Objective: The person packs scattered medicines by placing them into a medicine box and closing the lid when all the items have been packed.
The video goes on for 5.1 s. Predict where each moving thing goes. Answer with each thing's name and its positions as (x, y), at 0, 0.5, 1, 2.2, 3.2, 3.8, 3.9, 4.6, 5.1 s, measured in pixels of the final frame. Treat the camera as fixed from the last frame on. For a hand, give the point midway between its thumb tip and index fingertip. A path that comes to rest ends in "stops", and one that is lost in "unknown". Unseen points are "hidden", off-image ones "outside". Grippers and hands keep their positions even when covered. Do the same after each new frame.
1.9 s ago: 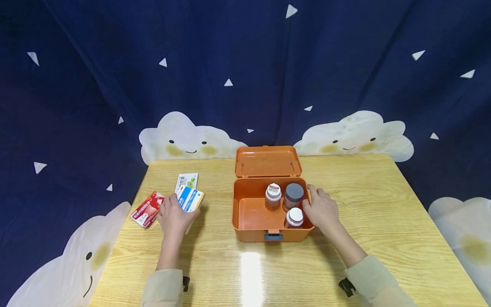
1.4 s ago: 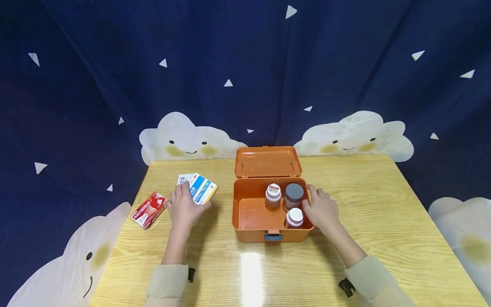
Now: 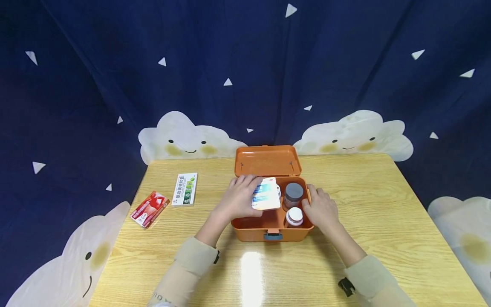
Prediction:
blue and white medicine carton: (260, 194) (265, 205) (265, 209) (264, 217) (260, 218) stops
left hand: (264, 195) (273, 205) (273, 210) (270, 216) (264, 217) (265, 218) (265, 217) (268, 216) (265, 205)

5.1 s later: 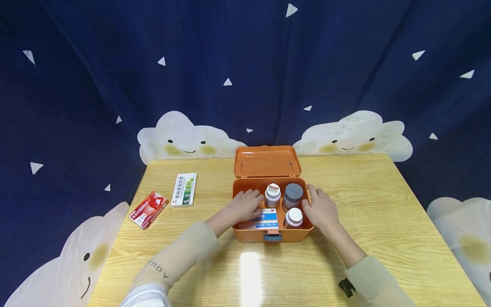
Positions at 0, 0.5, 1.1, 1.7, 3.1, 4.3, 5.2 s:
green and white medicine carton: (183, 189) (183, 189) (183, 189) (183, 189) (184, 188) (188, 191) (198, 185)
left hand: (265, 205) (249, 179) (220, 171) (200, 179) (190, 187) (193, 191) (203, 185)

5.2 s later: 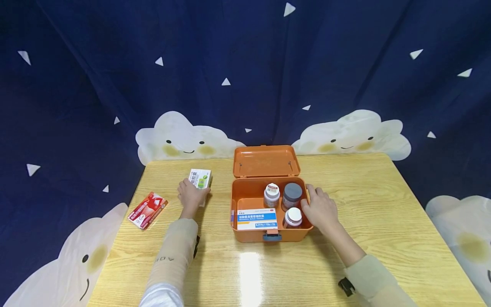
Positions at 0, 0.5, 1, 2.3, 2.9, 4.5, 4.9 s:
green and white medicine carton: (197, 185) (200, 177) (207, 171) (242, 169) (253, 177) (262, 209) (262, 211)
left hand: (202, 185) (204, 178) (210, 171) (241, 170) (253, 179) (265, 209) (264, 212)

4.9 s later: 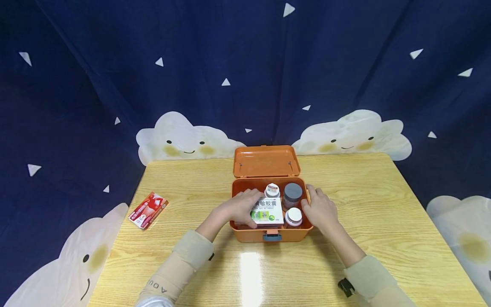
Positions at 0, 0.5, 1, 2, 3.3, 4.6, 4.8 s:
left hand: (264, 212) (264, 215) (264, 216) (264, 218) (263, 220) (267, 195) (261, 186)

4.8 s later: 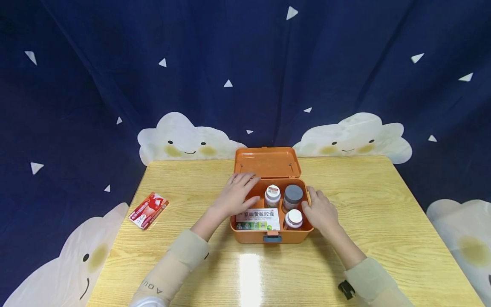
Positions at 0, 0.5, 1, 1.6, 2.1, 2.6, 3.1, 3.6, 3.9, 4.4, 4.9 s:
red medicine carton: (149, 211) (149, 211) (149, 211) (149, 211) (149, 211) (150, 209) (151, 208) (152, 208) (155, 206) (168, 194) (184, 180)
left hand: (262, 187) (235, 174) (205, 174) (177, 188) (164, 198) (160, 202) (159, 202) (160, 203) (163, 199) (175, 189) (192, 177)

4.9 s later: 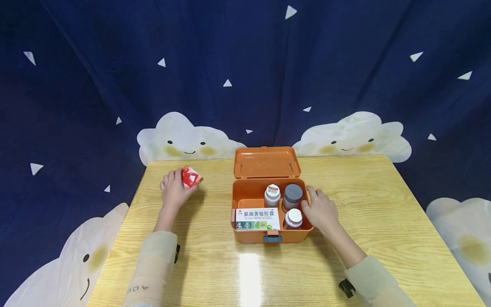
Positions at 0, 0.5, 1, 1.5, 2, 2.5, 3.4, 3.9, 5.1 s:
red medicine carton: (184, 180) (205, 174) (223, 174) (242, 181) (254, 193) (261, 203) (262, 214) stops
left hand: (192, 177) (213, 171) (232, 172) (251, 180) (265, 192) (271, 203) (272, 213) stops

